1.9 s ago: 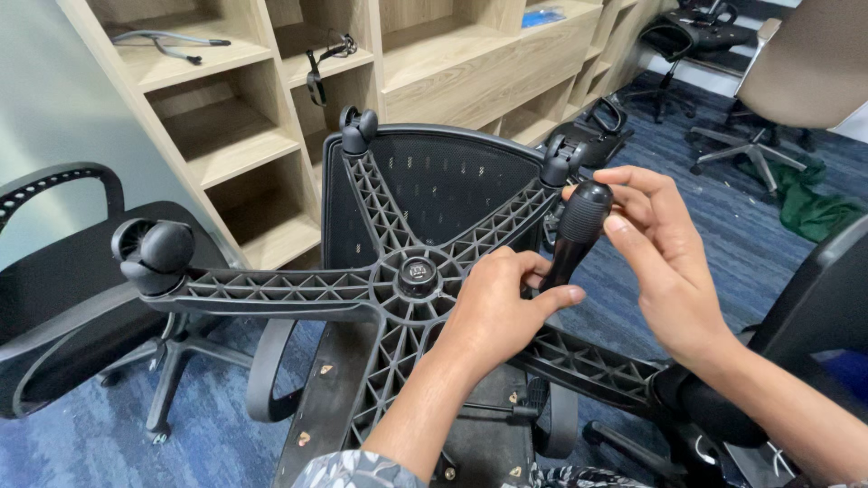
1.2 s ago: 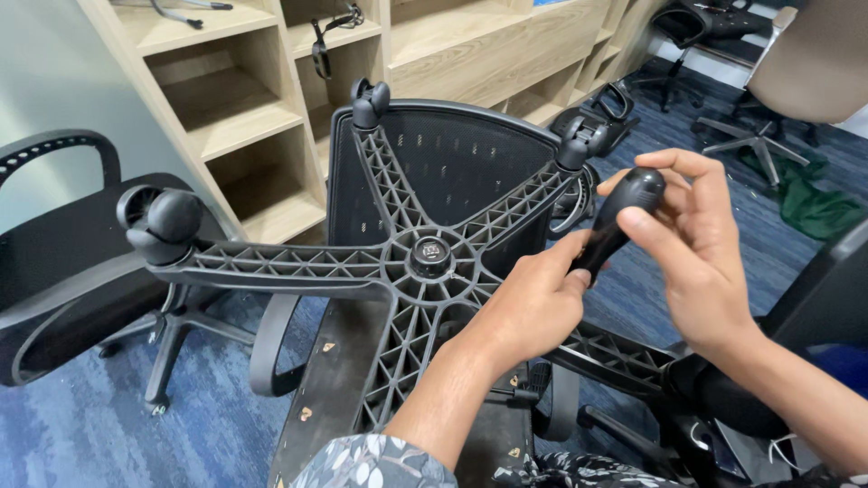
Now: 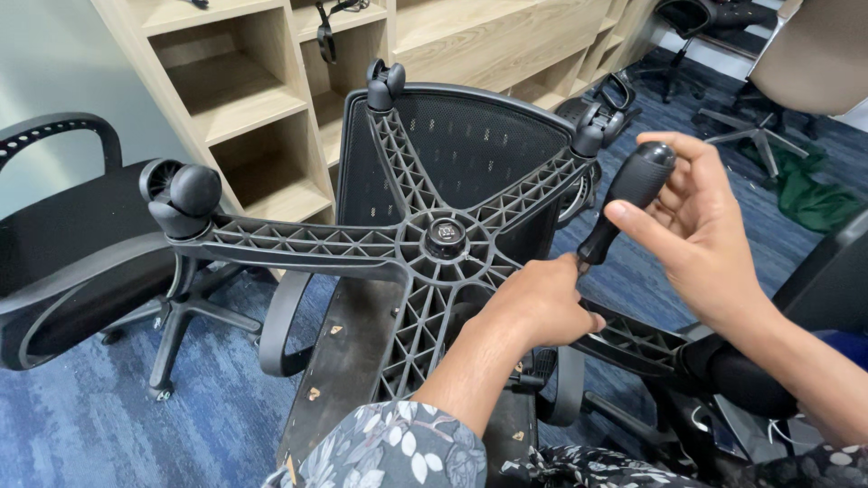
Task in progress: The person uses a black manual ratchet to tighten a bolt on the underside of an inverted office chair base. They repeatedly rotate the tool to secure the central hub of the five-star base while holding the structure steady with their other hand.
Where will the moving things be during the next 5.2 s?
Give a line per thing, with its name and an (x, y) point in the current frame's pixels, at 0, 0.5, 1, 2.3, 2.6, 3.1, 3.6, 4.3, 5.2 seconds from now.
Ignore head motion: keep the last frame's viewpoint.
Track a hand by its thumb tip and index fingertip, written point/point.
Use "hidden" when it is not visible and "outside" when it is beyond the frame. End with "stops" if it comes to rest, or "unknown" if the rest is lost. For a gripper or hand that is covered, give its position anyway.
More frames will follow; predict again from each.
black-handled ratchet driver: (613, 220) (624, 224) (626, 221) (494, 224) (503, 230) (506, 219) (500, 223) (500, 208) (497, 200)
left hand: (598, 326)/(571, 282) (570, 300)/(587, 285) (577, 308)/(586, 286) (466, 286)/(474, 272) (471, 297)/(462, 290) (462, 299)/(460, 290) (470, 307)/(458, 288) (474, 298)/(471, 279) (480, 300)/(471, 283)
right hand: (615, 213)/(643, 142) (638, 215)/(653, 152) (625, 212)/(653, 155) (492, 249)/(474, 206) (484, 281)/(465, 260) (483, 270)/(467, 245) (483, 278)/(476, 266) (486, 271)/(468, 247) (482, 269)/(467, 259)

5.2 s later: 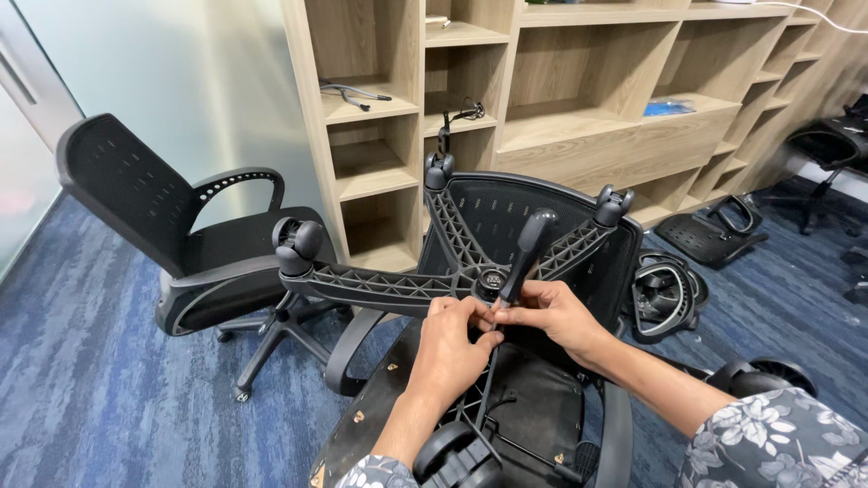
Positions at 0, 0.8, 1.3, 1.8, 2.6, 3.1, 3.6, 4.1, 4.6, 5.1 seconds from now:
black-handled ratchet driver: (523, 263) (499, 283) (514, 261) (530, 254) (519, 253) (519, 256) (500, 257) stops
right hand: (503, 316)/(495, 306) (507, 320)/(498, 316) (503, 311)/(492, 315) (508, 307)/(493, 298) (518, 291)/(492, 274) (499, 297)/(490, 277) (502, 285)/(485, 265) (502, 282)/(502, 250) (501, 255)/(514, 182) (518, 225)/(513, 210)

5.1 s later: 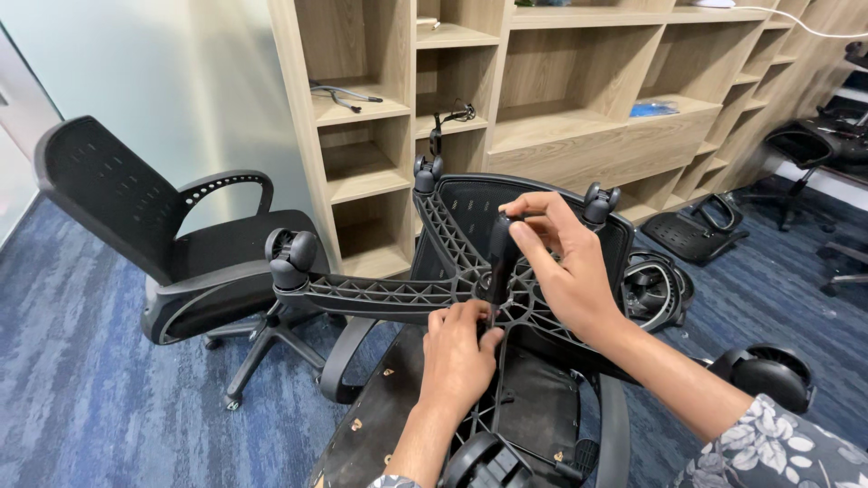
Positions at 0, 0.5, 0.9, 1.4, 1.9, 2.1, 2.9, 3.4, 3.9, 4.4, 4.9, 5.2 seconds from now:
black-handled ratchet driver: (502, 263) (503, 272) (519, 269) (522, 271) (498, 269) (499, 276) (500, 263) (508, 269) (511, 267) (517, 286) stops
left hand: (498, 334)/(491, 321) (501, 335)/(489, 332) (509, 341)/(490, 331) (499, 333)/(505, 330) (501, 332)/(492, 330) (509, 332)/(490, 339) (497, 321)/(496, 324) (500, 322)/(499, 315) (491, 324)/(492, 317) (505, 331)/(492, 313) (511, 329)/(499, 326) (511, 327)/(502, 335)
right hand: (516, 229)/(511, 215) (502, 233)/(489, 226) (516, 232)/(503, 217) (518, 221)/(526, 207) (489, 242)/(490, 220) (489, 248)/(486, 224) (501, 228)/(510, 206) (504, 234)/(504, 202) (512, 240)/(521, 200) (499, 243)/(497, 207) (501, 269)/(503, 223) (505, 261)/(513, 213)

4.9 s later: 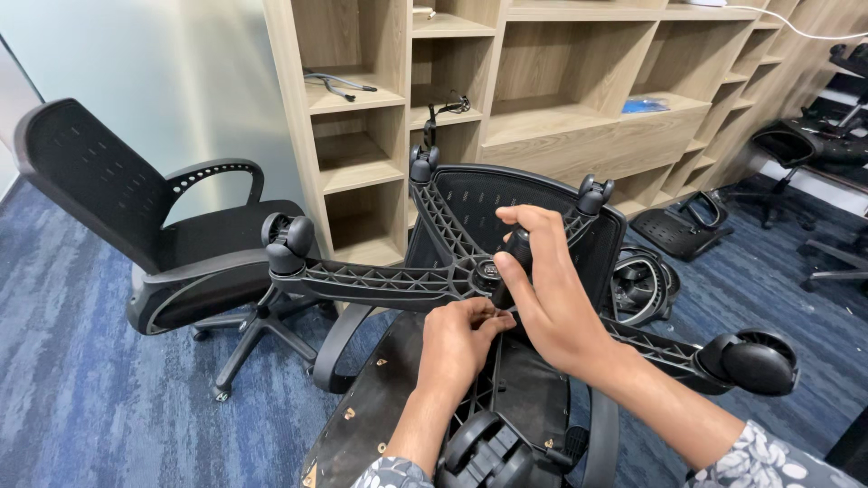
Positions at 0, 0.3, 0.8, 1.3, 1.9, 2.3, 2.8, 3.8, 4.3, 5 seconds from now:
black-handled ratchet driver: (510, 271) (514, 275) (518, 261) (508, 265) (495, 262) (514, 256) (504, 267) (512, 257) (505, 252) (491, 266)
left hand: (507, 318)/(494, 315) (507, 316)/(497, 324) (497, 313)/(492, 310) (493, 321)/(504, 308) (496, 310)/(484, 312) (495, 318)/(497, 292) (499, 316)/(490, 316) (497, 312)/(494, 310) (495, 308)/(504, 309) (502, 314)/(481, 320)
right hand: (500, 257)/(502, 210) (503, 249)/(512, 200) (512, 241)/(518, 203) (517, 232)/(498, 197) (502, 250)/(502, 215) (516, 231)/(517, 201) (498, 245)/(494, 220) (521, 230)/(515, 202) (519, 232)/(508, 194) (500, 257)/(486, 208)

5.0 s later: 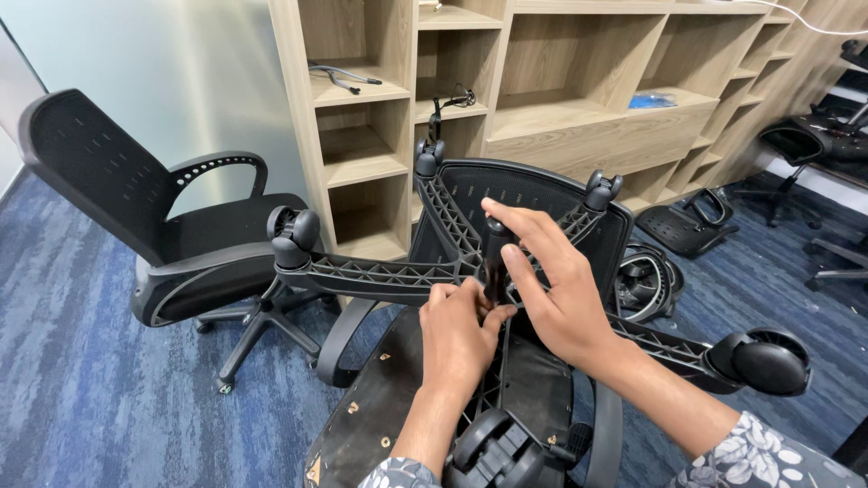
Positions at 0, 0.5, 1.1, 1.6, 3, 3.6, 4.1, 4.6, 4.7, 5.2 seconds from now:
black-handled ratchet driver: (496, 262) (522, 257) (528, 265) (533, 255) (536, 250) (536, 256) (530, 261) (552, 262) (556, 258) (559, 254)
left hand: (505, 310)/(485, 315) (503, 307)/(505, 306) (519, 314)/(498, 313) (502, 304)/(509, 298) (493, 312)/(515, 295) (506, 312)/(512, 304) (502, 320)/(504, 308) (523, 321)/(515, 311) (526, 317)/(516, 311) (525, 312)/(511, 302)
right hand: (506, 252)/(493, 202) (513, 243)/(519, 216) (511, 239)/(508, 214) (525, 234)/(530, 188) (570, 205)/(545, 201) (566, 204)/(545, 209) (560, 212)/(536, 220) (587, 209)/(557, 213) (592, 209)/(558, 205) (567, 227)/(581, 202)

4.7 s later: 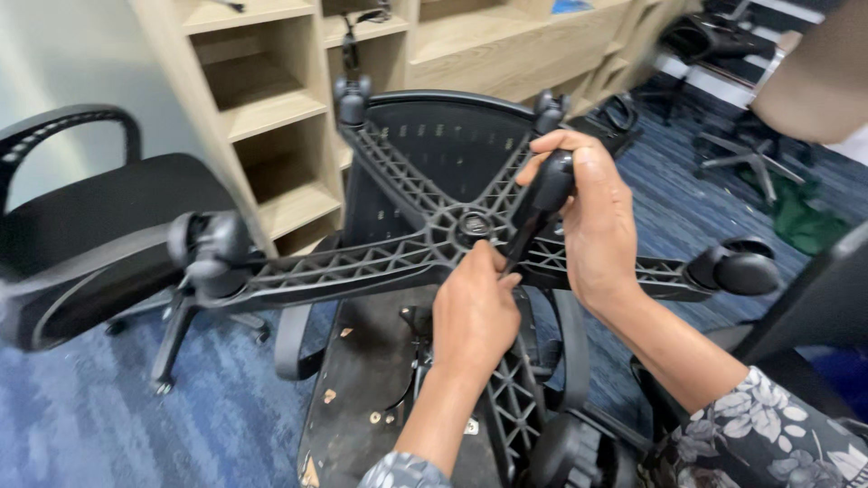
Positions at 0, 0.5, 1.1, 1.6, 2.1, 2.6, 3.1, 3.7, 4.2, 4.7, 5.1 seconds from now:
black-handled ratchet driver: (538, 210) (538, 204) (531, 210) (527, 211) (511, 224) (498, 228) (486, 222) (503, 220) (493, 230) (509, 227) (489, 226)
black five-star chair base with casters: (473, 229) (464, 225) (464, 227) (465, 234) stops
left hand: (505, 278)/(495, 273) (504, 272)/(488, 265) (503, 272)/(509, 271) (492, 279)/(504, 270) (493, 288)/(484, 283) (480, 296)/(469, 287) (467, 295)/(477, 290) (463, 305)/(474, 281) (465, 303)/(466, 286) (463, 305)/(466, 287) (464, 298)/(478, 284)
right hand: (587, 150)/(540, 148) (549, 174)/(560, 139) (549, 176)/(542, 154) (569, 164)/(553, 144) (526, 189)/(514, 168) (505, 200)/(498, 175) (515, 192)/(491, 164) (535, 186)/(524, 158) (514, 214)/(524, 181) (526, 199)/(533, 172) (517, 200)/(500, 167)

